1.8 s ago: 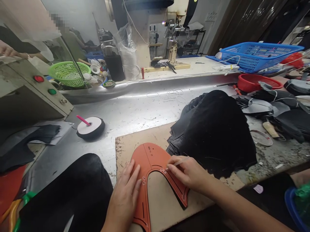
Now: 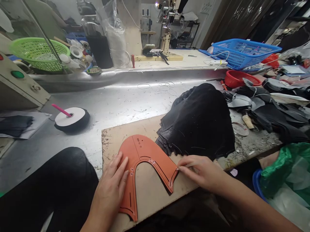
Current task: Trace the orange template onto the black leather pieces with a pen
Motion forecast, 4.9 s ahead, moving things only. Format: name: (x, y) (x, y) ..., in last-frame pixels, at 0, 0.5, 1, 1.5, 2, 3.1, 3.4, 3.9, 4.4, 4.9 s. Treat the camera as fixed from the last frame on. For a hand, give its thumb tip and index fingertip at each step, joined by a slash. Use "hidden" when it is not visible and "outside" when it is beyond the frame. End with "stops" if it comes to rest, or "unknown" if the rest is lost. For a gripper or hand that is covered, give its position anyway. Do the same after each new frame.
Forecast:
orange template: (140, 150) (137, 152) (134, 153) (135, 153) (134, 153) (134, 152) (143, 167) (143, 166) (142, 161) (142, 163)
white pen: (188, 166) (168, 154) (150, 143) (151, 139) (148, 137) (145, 135) (164, 148) (160, 153) (159, 146) (159, 147)
black leather piece: hidden hidden hidden hidden hidden (167, 195) (167, 195) (132, 143) (131, 143) (133, 142)
left hand: (127, 172)/(129, 157) (125, 172)/(126, 159) (121, 173)/(115, 154) (121, 174)/(120, 155) (121, 174)/(121, 157) (121, 175)/(121, 157) (111, 158)/(111, 149) (121, 145)/(122, 148) (123, 146)/(126, 143) (125, 148)/(127, 150)
right hand: (180, 168)/(177, 174) (140, 137)/(142, 137) (142, 140)/(138, 140) (143, 140)/(144, 142) (141, 139)/(144, 141) (137, 138)/(139, 138) (147, 148)/(149, 149) (147, 150)/(149, 152) (150, 146)/(150, 147) (148, 147)/(148, 148)

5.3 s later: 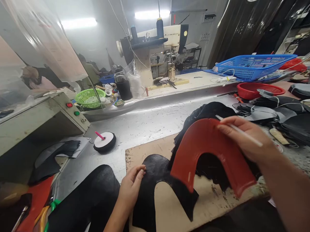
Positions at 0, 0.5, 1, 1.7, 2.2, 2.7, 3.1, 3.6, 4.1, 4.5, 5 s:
orange template: (206, 137) (160, 165) (158, 168) (158, 168) (159, 167) (157, 168) (158, 167) (158, 168) (160, 169) (160, 169) (160, 166)
white pen: (239, 131) (176, 153) (176, 164) (175, 163) (176, 164) (184, 189) (159, 184) (159, 202) (160, 225) (183, 195) (206, 204)
black leather piece: (156, 169) (142, 169) (145, 160) hidden hidden hidden hidden hidden hidden hidden hidden
left hand: (143, 169)/(145, 167) (132, 173)/(135, 165) (150, 185)/(152, 172) (148, 184)/(151, 171) (149, 184)/(153, 172) (149, 184)/(152, 173) (149, 186)/(152, 174) (148, 186)/(152, 175) (149, 186)/(152, 175) (149, 186)/(152, 174) (150, 183)/(152, 172)
right hand: (213, 129)/(215, 129) (174, 148)/(175, 150) (176, 176)/(169, 170) (176, 171)/(170, 169) (177, 171)/(171, 169) (173, 177)/(163, 168) (154, 185)/(153, 190) (154, 190)/(154, 194) (145, 230)/outside (176, 201)/(176, 211) (198, 202)/(195, 208)

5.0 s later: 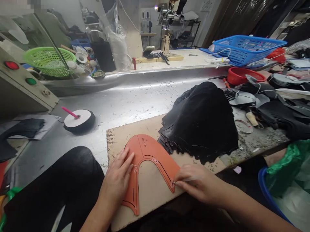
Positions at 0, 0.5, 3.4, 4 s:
orange template: (143, 148) (143, 147) hidden (167, 134)
white pen: (186, 180) (167, 158) hidden (203, 129)
black leather piece: (73, 174) (73, 174) (63, 160) (129, 151)
left hand: (132, 165)/(135, 153) (132, 165)/(134, 153) (21, 168)/(28, 164) (114, 168)/(109, 157)
right hand: (179, 179)/(176, 183) (161, 160)/(158, 163) unknown

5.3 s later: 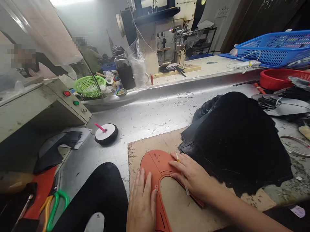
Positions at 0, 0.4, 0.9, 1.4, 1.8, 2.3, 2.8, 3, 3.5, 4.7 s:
white pen: (182, 173) (182, 174) (188, 167) (165, 183) (164, 185) (167, 183) (184, 170) (185, 166) (182, 167) (214, 191)
right hand: (174, 172)/(169, 163) (174, 171)/(169, 164) (181, 164)/(171, 152) (158, 186)/(159, 191) (157, 186)/(159, 191) (163, 184)/(164, 190) (177, 171)/(178, 178) (176, 169)/(177, 177) (176, 170)/(175, 178) (204, 194)/(204, 203)

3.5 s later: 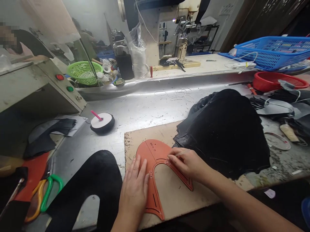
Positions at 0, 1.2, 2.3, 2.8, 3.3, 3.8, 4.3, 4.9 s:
orange template: (154, 152) (156, 151) (168, 154) (163, 155) (158, 156) (154, 157) stops
white pen: (176, 155) (203, 175) (201, 145) (189, 147) (179, 148) (171, 149) (171, 151) (172, 152)
black leather piece: hidden hidden (157, 207) (230, 123) stops
black leather piece: (99, 172) (99, 172) (99, 172) (95, 173) (148, 159) (180, 192) (178, 189) hidden
left hand: (148, 174)/(147, 160) (148, 172)/(146, 158) (126, 172)/(127, 160) (82, 158)/(79, 159) (139, 154)/(138, 151) (144, 177)/(146, 161) stops
right hand: (170, 157)/(169, 164) (194, 178)/(193, 186) (170, 144)/(171, 149) unknown

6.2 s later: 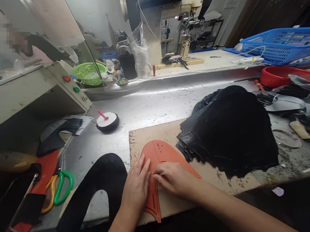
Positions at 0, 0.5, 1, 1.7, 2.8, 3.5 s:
white pen: (172, 167) (186, 162) (184, 161) (174, 182) (208, 183) hidden
right hand: (156, 175)/(156, 178) (178, 161)/(176, 167) (178, 162)/(176, 167) (166, 186)/(162, 188) (200, 185)/(197, 192) (165, 144)/(167, 143)

